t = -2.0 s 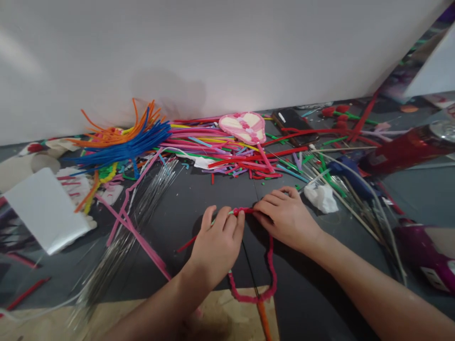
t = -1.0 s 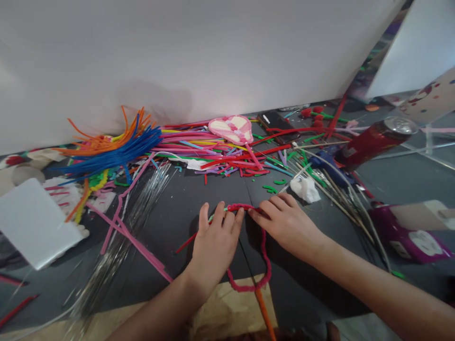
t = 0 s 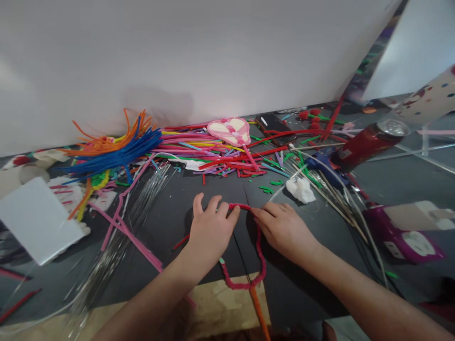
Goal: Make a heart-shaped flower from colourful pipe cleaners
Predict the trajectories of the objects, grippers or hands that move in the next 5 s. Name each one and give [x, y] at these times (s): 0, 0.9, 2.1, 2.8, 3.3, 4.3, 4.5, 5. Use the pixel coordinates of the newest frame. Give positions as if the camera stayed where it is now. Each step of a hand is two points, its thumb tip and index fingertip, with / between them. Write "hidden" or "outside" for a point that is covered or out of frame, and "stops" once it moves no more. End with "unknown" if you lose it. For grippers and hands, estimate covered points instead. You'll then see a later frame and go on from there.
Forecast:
pink and mint pipe cleaner loop with orange stem: [242, 260] [244, 259] [242, 257] [241, 255] [243, 255] [240, 256] [240, 257] [247, 275]
long red pipe cleaner: [235, 206] [241, 206] [238, 205] [238, 205] [239, 205] [235, 207] [237, 207] [243, 211]
left hand: [230, 216]/[239, 209] [241, 225]/[244, 210] [250, 240]/[248, 211] [250, 240]/[247, 210] [250, 240]/[247, 211] [226, 208]/[230, 205] [234, 213]/[232, 201] [240, 214]/[239, 210]
right hand: [258, 217]/[251, 210] [256, 223]/[249, 212] [258, 227]/[247, 218] [255, 228]/[246, 218] [256, 228]/[246, 218] [263, 214]/[255, 211] [262, 214]/[255, 209] [287, 195]/[255, 204]

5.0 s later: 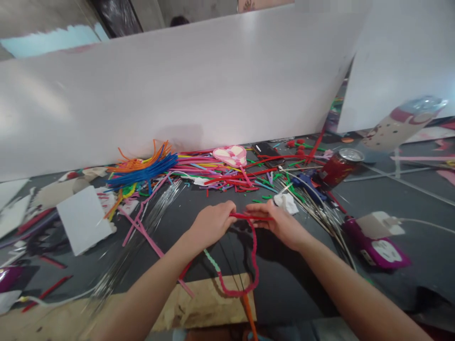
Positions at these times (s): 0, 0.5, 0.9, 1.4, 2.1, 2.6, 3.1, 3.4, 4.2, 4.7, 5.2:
pink and mint pipe cleaner loop with orange stem: [236, 265] [231, 270] [230, 273] [231, 272] [231, 268] [234, 268] stops
long red pipe cleaner: [236, 215] [225, 223] [221, 225] [222, 224] [222, 225] [225, 225] [227, 223] stops
left hand: [233, 218]/[233, 215] [222, 227]/[231, 211] [221, 231]/[223, 216] [216, 232]/[222, 224] [216, 229]/[222, 226] [221, 229]/[226, 226] [220, 228]/[225, 226] [221, 228]/[224, 221] [224, 233]/[227, 222] [222, 228]/[226, 226] [219, 224]/[225, 226]
right hand: [266, 201]/[246, 210] [238, 212]/[229, 212] [234, 225]/[230, 215] [237, 226]/[231, 219] [234, 225]/[227, 221] [231, 224]/[227, 223] [232, 223]/[227, 223] [233, 222]/[230, 223] [233, 221]/[231, 221] [234, 224]/[229, 224] [233, 224]/[231, 226]

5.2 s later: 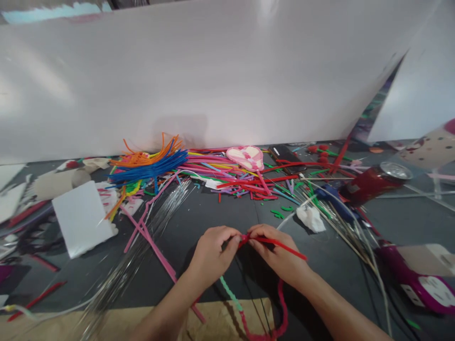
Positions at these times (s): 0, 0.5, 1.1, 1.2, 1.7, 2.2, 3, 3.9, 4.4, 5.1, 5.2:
pink and mint pipe cleaner loop with orange stem: [257, 294] [258, 278] [252, 290] [251, 290] [252, 288] [249, 286] stops
long red pipe cleaner: [248, 238] [259, 227] [248, 238] [247, 238] [247, 239] [247, 234] [244, 233] [247, 234] [244, 239] [243, 243] [243, 243]
left hand: [238, 238]/[242, 240] [241, 233]/[241, 228] [236, 232]/[240, 228] [240, 240]/[240, 227] [240, 241]/[239, 228] [240, 237]/[237, 230] [238, 235]/[239, 233] [240, 238]/[238, 232] [243, 238]/[241, 232] [244, 246]/[240, 233] [243, 243]/[239, 232]
right hand: [253, 240]/[250, 241] [266, 226]/[267, 226] [253, 239]/[251, 239] [252, 241]/[250, 241] [252, 241]/[250, 241] [281, 231]/[283, 223] [275, 228]/[267, 223] [275, 227]/[269, 222] [253, 240]/[246, 237] [253, 243]/[247, 241] [255, 245]/[248, 243]

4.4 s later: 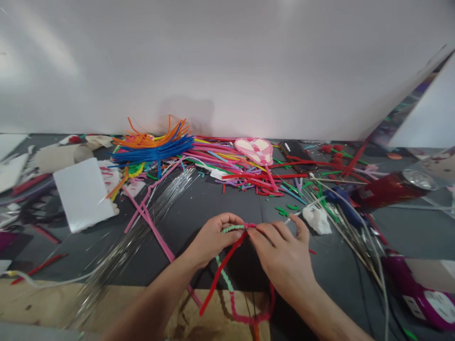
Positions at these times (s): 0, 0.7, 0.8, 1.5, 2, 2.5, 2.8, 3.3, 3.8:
long red pipe cleaner: [247, 233] [245, 236] [245, 237] [248, 237] [242, 246] [246, 243] [251, 242] [288, 188] [272, 196]
left hand: [247, 232]/[244, 225] [247, 240]/[243, 226] [246, 236]/[242, 225] [249, 240]/[242, 226] [245, 240]/[242, 226] [238, 245]/[241, 226] [237, 243]/[244, 226] [232, 232]/[239, 215] [233, 228]/[237, 208]
right hand: [257, 234]/[249, 230] [256, 238]/[250, 235] [258, 240]/[250, 237] [259, 238]/[250, 234] [239, 264]/[233, 257] [265, 248]/[253, 246] [270, 243]/[258, 242] [319, 225]/[316, 217] [300, 221]/[294, 216]

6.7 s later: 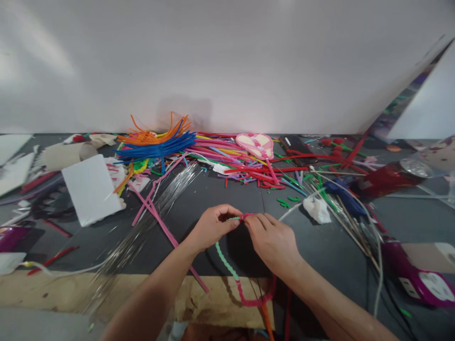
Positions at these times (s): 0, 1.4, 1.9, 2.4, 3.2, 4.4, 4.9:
long red pipe cleaner: [284, 263] [287, 265] [289, 266] [288, 267] [293, 276] stops
right hand: [250, 222]/[248, 224] [249, 226]/[247, 224] [250, 223]/[247, 214] [249, 223]/[246, 216] [253, 231]/[248, 232] [252, 235]/[251, 238] [253, 235]/[253, 242]

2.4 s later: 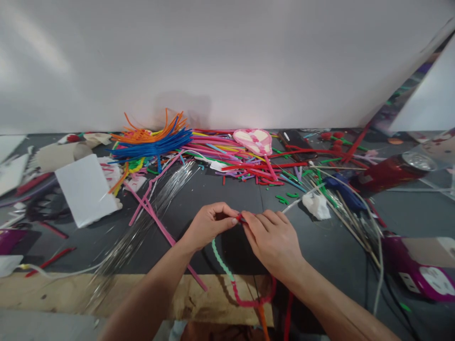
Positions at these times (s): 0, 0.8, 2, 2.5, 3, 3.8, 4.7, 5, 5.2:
long red pipe cleaner: [286, 265] [290, 275] [290, 275] [291, 275] [291, 270] [294, 271] [286, 272] [280, 274] [279, 276]
right hand: [246, 221]/[243, 214] [250, 229]/[246, 231] [250, 233]/[249, 236] [251, 233]/[251, 240] [252, 226]/[249, 224] [251, 226]/[241, 224] [257, 229]/[254, 233] stops

